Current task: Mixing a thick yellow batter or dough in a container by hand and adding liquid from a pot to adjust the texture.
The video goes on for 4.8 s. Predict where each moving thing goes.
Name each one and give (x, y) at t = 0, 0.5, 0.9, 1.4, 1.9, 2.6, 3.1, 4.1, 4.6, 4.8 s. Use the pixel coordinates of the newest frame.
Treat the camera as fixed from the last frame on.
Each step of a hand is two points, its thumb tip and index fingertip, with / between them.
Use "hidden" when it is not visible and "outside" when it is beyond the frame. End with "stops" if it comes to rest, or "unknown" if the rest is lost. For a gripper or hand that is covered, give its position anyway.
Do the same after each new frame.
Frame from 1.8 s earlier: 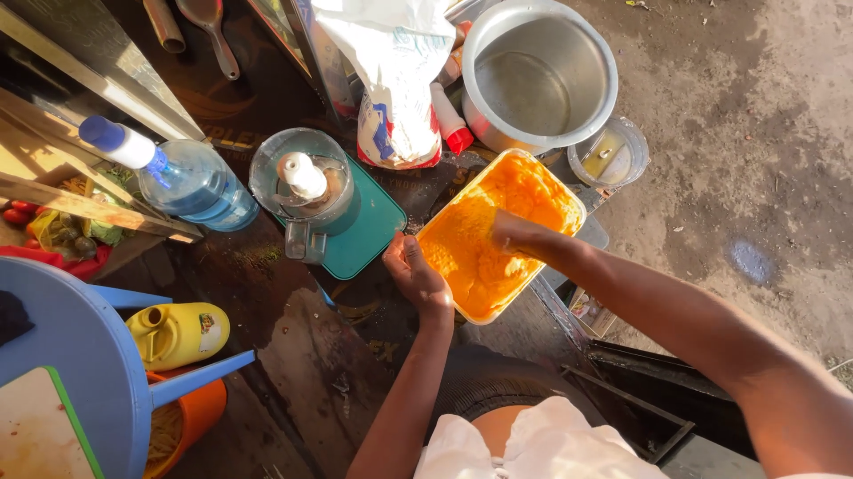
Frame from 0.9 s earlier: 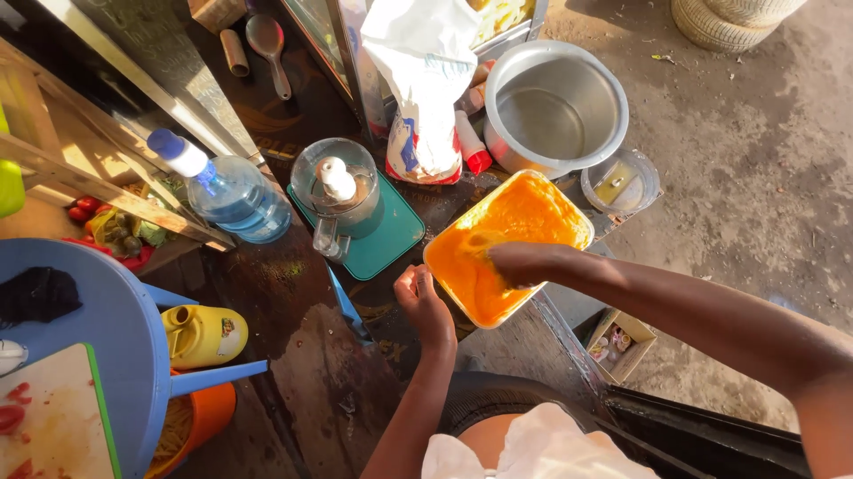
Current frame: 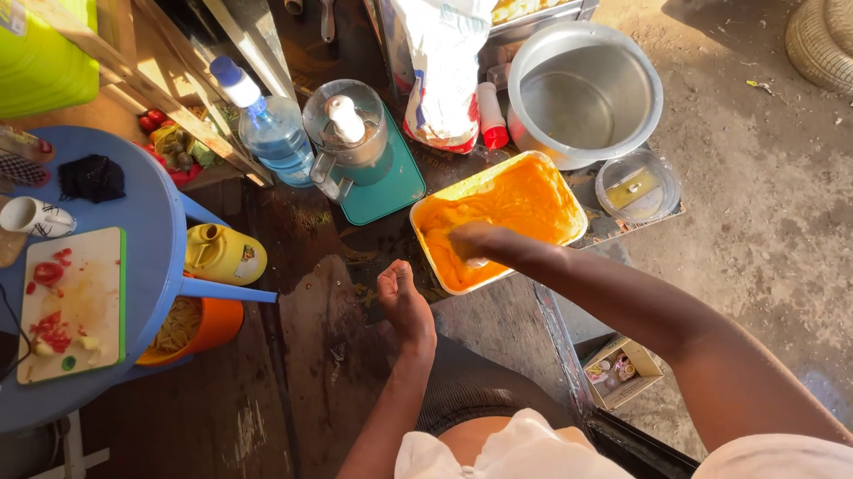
left hand: (399, 263)/(398, 263) (395, 237)/(394, 238) (411, 226)/(407, 228) (413, 222)/(407, 224) (414, 223)/(409, 224) (413, 221)/(409, 221) (407, 221)/(410, 223) (416, 222)/(410, 223) stops
right hand: (473, 245)/(473, 247) (501, 239)/(507, 234) (509, 247)/(505, 242) (537, 254)/(536, 242) (514, 238)/(523, 230) (530, 236)/(536, 231) (474, 265)/(490, 260) (463, 269)/(468, 266) (454, 267)/(467, 263) (459, 283)/(463, 270)

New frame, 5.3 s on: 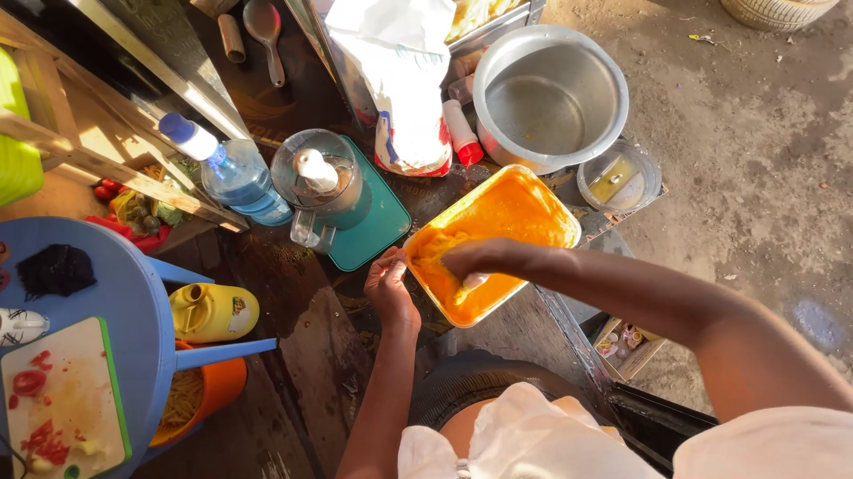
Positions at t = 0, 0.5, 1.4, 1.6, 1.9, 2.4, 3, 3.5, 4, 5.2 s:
right hand: (463, 297)/(460, 281) (486, 279)/(487, 275) (480, 263)/(489, 257) (486, 250)/(493, 245) (475, 255)/(480, 250) (464, 252)/(479, 247) (456, 263)/(461, 256) (457, 262)/(459, 260) (461, 243)/(466, 239) (477, 256)/(483, 254)

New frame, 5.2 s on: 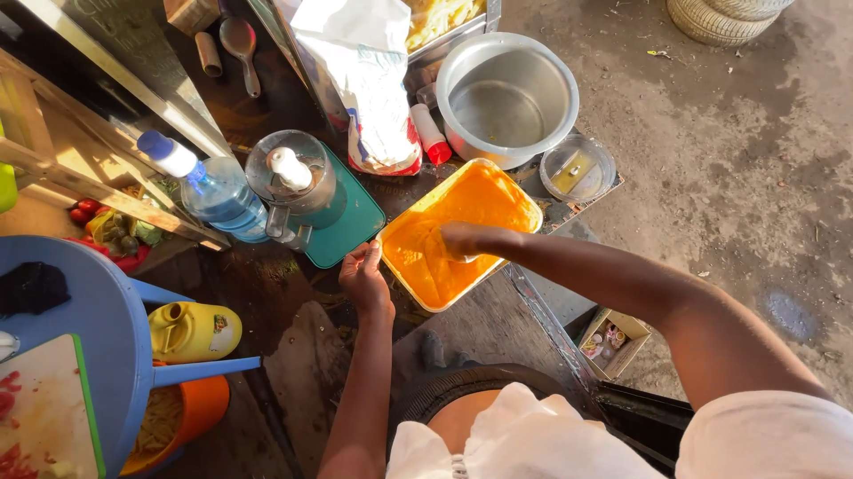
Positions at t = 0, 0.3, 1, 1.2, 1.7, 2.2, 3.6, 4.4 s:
right hand: (451, 253)/(457, 252) (438, 239)/(447, 236) (448, 263)/(447, 259) (448, 238)/(451, 217) (448, 248)/(453, 246) (481, 223)/(478, 219) (462, 241)/(449, 236) (448, 274)/(451, 271)

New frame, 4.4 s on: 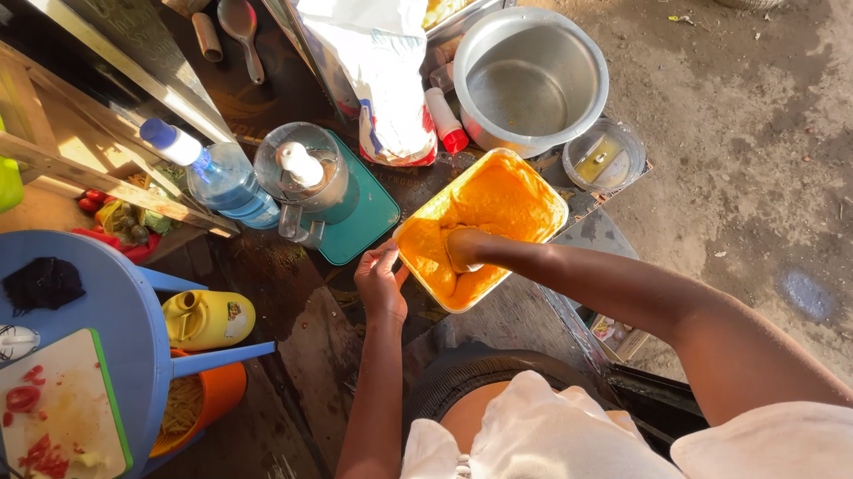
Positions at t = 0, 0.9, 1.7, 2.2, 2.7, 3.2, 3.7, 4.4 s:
right hand: (460, 263)/(463, 258) (467, 236)/(460, 232) (473, 254)/(474, 251) (489, 206)/(488, 187) (485, 208)/(488, 193) (506, 221)/(506, 211) (458, 238)/(454, 222) (481, 258)/(483, 249)

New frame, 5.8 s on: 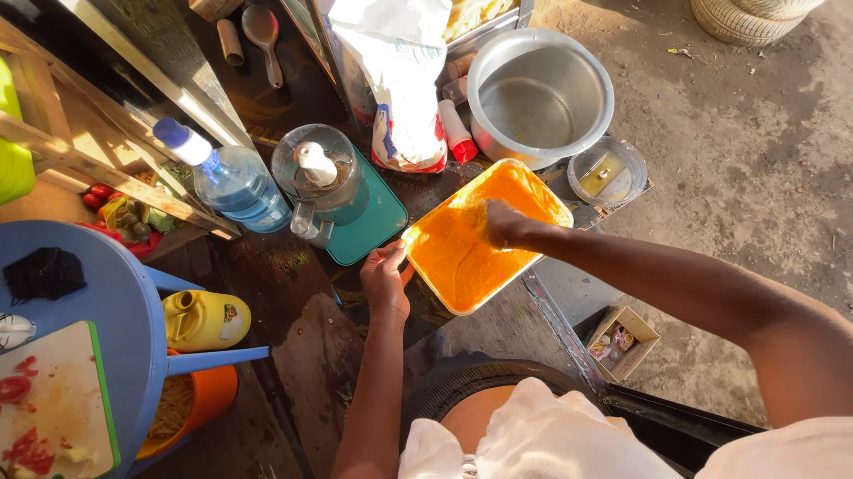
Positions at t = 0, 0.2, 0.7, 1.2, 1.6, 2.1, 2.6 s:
right hand: (484, 241)/(479, 242) (486, 269)/(485, 268) (482, 247)/(476, 244) (473, 240)/(479, 229) (442, 275)/(447, 269) (442, 266)/(452, 264) (464, 298)/(461, 299)

